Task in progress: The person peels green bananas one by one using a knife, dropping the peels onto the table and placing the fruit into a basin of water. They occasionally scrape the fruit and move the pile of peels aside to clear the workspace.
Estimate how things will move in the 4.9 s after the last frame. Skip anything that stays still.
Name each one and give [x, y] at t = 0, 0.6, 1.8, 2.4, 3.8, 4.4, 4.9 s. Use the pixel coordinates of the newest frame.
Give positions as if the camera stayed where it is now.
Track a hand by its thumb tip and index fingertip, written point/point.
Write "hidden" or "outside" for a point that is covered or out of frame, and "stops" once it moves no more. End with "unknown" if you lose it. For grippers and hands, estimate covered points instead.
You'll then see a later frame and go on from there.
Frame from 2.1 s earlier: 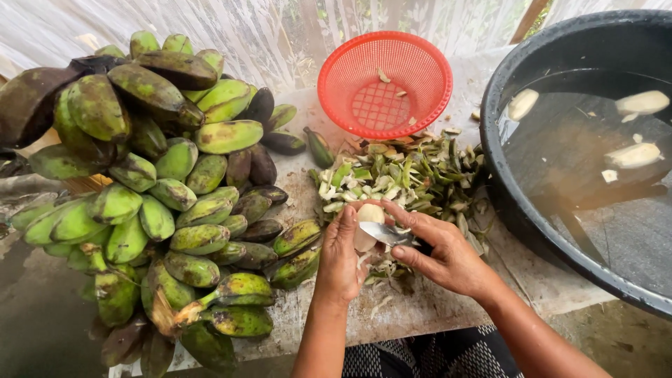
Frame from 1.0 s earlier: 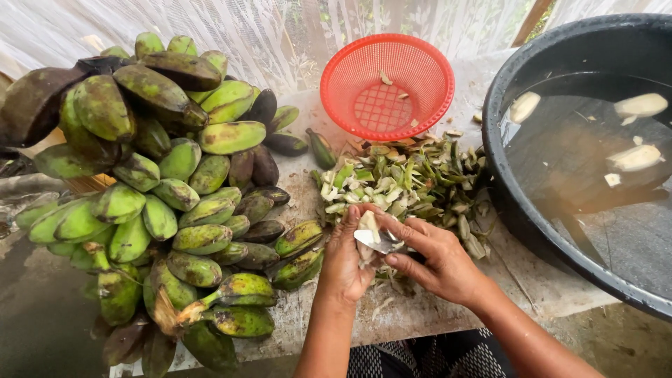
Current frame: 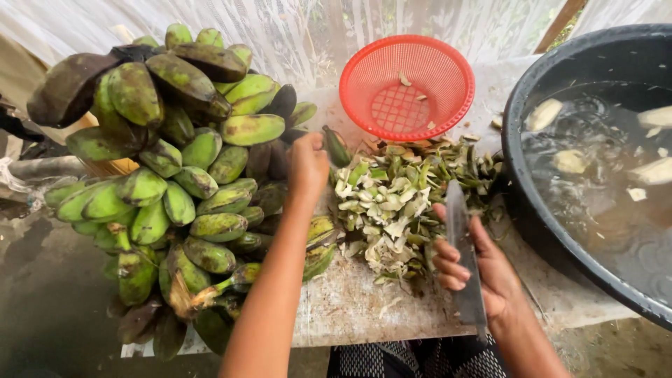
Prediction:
kitchen knife: [464, 257] [458, 240] [442, 237] [460, 227] [426, 238] [457, 203] [420, 244]
small stubby banana: [336, 146] [362, 161] [409, 226] [365, 213] [389, 217] [378, 208] [387, 206]
left hand: [323, 147]/[323, 136] [341, 170]/[356, 154] [411, 231]/[411, 205] [360, 221]/[357, 203] [382, 227]/[388, 216] [358, 203]/[379, 189] [373, 208]/[379, 187]
right hand: [476, 217]/[435, 209] [458, 222]/[431, 206] [443, 214]/[422, 213] [444, 197]/[481, 143] [422, 233]/[411, 207] [450, 192]/[440, 166] [409, 257]/[404, 202]

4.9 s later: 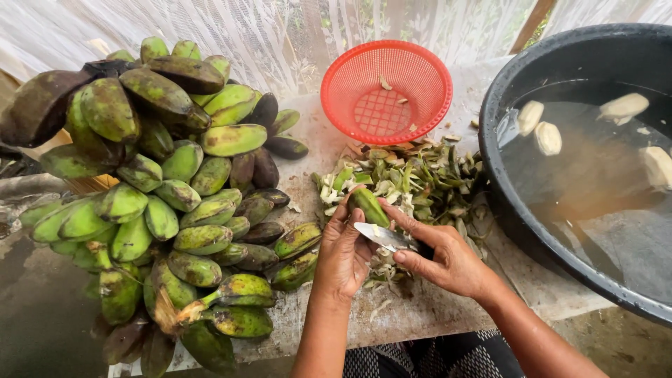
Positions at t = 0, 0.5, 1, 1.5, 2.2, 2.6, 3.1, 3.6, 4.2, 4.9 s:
kitchen knife: [404, 245] [403, 235] [401, 240] [401, 250] [412, 245] [424, 222] [409, 203] [394, 234] [433, 217] [391, 235]
small stubby banana: [369, 209] [378, 217] [379, 220] [372, 219] [365, 225] [327, 218] [343, 212] [356, 205] [368, 223] [366, 208]
left hand: [356, 212]/[362, 190] [367, 223]/[367, 197] [364, 226]/[366, 202] [375, 230]/[361, 200] [356, 236]/[354, 206] [311, 223]/[324, 202] [332, 218]/[334, 198] [342, 208]/[346, 194] [358, 229]/[358, 199] [369, 218]/[357, 190]
right hand: [394, 258]/[387, 204] [399, 244]/[389, 219] [400, 246]/[391, 206] [394, 243]/[380, 210] [408, 224]/[383, 212] [422, 198]/[401, 183] [399, 206]/[404, 167] [379, 246]/[368, 196] [422, 186]/[409, 186] [380, 239]/[378, 187]

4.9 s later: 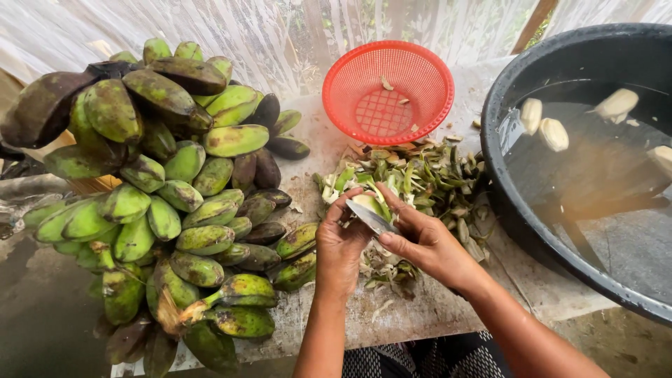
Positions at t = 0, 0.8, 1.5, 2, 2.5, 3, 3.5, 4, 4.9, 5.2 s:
kitchen knife: [394, 235] [415, 237] [414, 250] [402, 248] [406, 245] [427, 240] [398, 220] [392, 242] [404, 250] [411, 239]
small stubby banana: [369, 208] [377, 216] [372, 217] [358, 209] [363, 223] [344, 209] [359, 216] [362, 214] [359, 218] [362, 226]
left hand: [371, 218]/[359, 190] [395, 229]/[374, 206] [385, 229]/[366, 205] [358, 224]/[349, 200] [377, 234]/[356, 210] [334, 219]/[333, 200] [350, 225]/[340, 197] [356, 223]/[346, 190] [373, 233]/[354, 204] [355, 235]/[355, 203]
right hand: [383, 239]/[381, 187] [401, 211]/[390, 209] [396, 223]/[382, 205] [391, 242]/[375, 208] [393, 214]/[383, 223] [404, 206]/[397, 173] [388, 228]/[385, 196] [386, 251]/[376, 203] [386, 227]/[371, 214] [403, 220]/[389, 215]

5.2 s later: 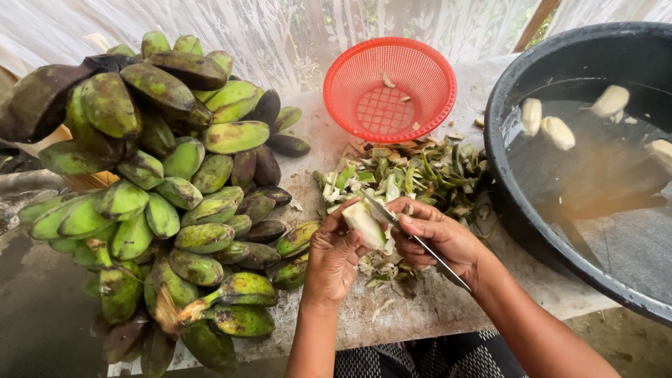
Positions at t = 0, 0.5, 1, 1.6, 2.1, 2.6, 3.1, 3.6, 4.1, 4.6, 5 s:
kitchen knife: [414, 237] [434, 213] [390, 238] [415, 248] [419, 208] [391, 231] [403, 255] [394, 233] [410, 237] [425, 226] [397, 220]
small stubby banana: [364, 225] [338, 204] [353, 208] [361, 216] [359, 206] [363, 205] [363, 215] [365, 212] [369, 217] [342, 207] [352, 205]
left hand: [357, 234]/[357, 201] [324, 213]/[324, 187] [335, 210]/[339, 187] [344, 222]/[348, 195] [350, 215]/[346, 187] [365, 218]/[354, 190] [378, 224]/[358, 199] [380, 225]/[366, 198] [382, 226]/[373, 205] [339, 210]/[347, 197] [346, 212]/[343, 192]
right hand: [406, 219]/[391, 213] [417, 187]/[420, 155] [378, 251]/[370, 204] [412, 222]/[395, 221] [408, 197]/[421, 157] [380, 234]/[375, 203] [388, 226]/[383, 216] [383, 235]/[381, 201] [400, 210]/[387, 207] [431, 195]/[400, 199] [386, 228]/[394, 171]

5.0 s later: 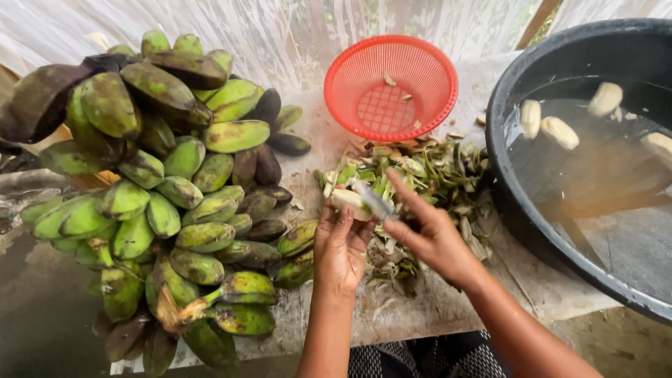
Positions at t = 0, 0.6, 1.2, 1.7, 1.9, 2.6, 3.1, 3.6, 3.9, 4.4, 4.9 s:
kitchen knife: [397, 219] [395, 233] [442, 218] [392, 246] [393, 245] [419, 246] [396, 248] [411, 254] [413, 239] [398, 231] [404, 231]
small stubby banana: [352, 204] [361, 208] [360, 228] [366, 217] [367, 218] [375, 224] [367, 219] [366, 215] [361, 205] [346, 197] [361, 205]
left hand: [346, 212]/[343, 191] [354, 219]/[345, 195] [350, 228]/[356, 199] [372, 232]/[359, 199] [373, 233]/[360, 200] [386, 240]/[375, 213] [366, 234]/[357, 207] [374, 231]/[357, 204] [354, 216]/[344, 191] [341, 203]/[340, 179] [350, 212]/[355, 186]
right hand: [386, 227]/[393, 170] [381, 247]/[378, 197] [436, 192]/[418, 181] [384, 254]/[374, 203] [384, 252]/[373, 205] [407, 226]/[388, 218] [392, 258]/[381, 210] [399, 228]/[386, 215] [407, 209]/[386, 199] [387, 248]/[389, 185] [397, 246]/[388, 210]

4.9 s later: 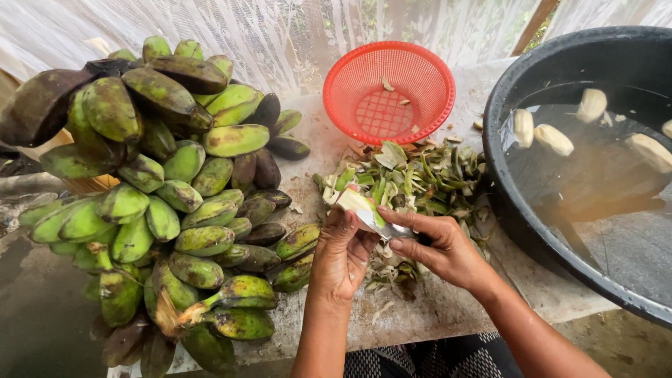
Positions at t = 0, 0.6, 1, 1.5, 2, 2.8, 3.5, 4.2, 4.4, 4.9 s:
kitchen knife: [402, 233] [406, 234] [398, 247] [404, 242] [420, 229] [424, 240] [448, 248] [407, 229] [404, 237] [415, 229]
small stubby banana: [359, 208] [369, 206] [370, 210] [374, 218] [382, 236] [376, 234] [361, 226] [366, 223] [367, 224] [371, 227]
left hand: [348, 215]/[354, 189] [354, 208]/[362, 192] [356, 210]/[364, 197] [359, 216]/[368, 203] [365, 227]/[378, 210] [361, 227]/[373, 212] [345, 214]/[366, 198] [357, 217]/[368, 193] [358, 216]/[369, 195] [364, 216]/[375, 197]
right hand: [395, 248]/[386, 213] [396, 251]/[394, 194] [393, 264]/[379, 218] [400, 258]/[384, 226] [411, 243]/[394, 205] [409, 237]/[396, 202] [436, 205]/[408, 215] [402, 234]/[412, 246] [401, 244]/[414, 252] [410, 233]/[414, 243]

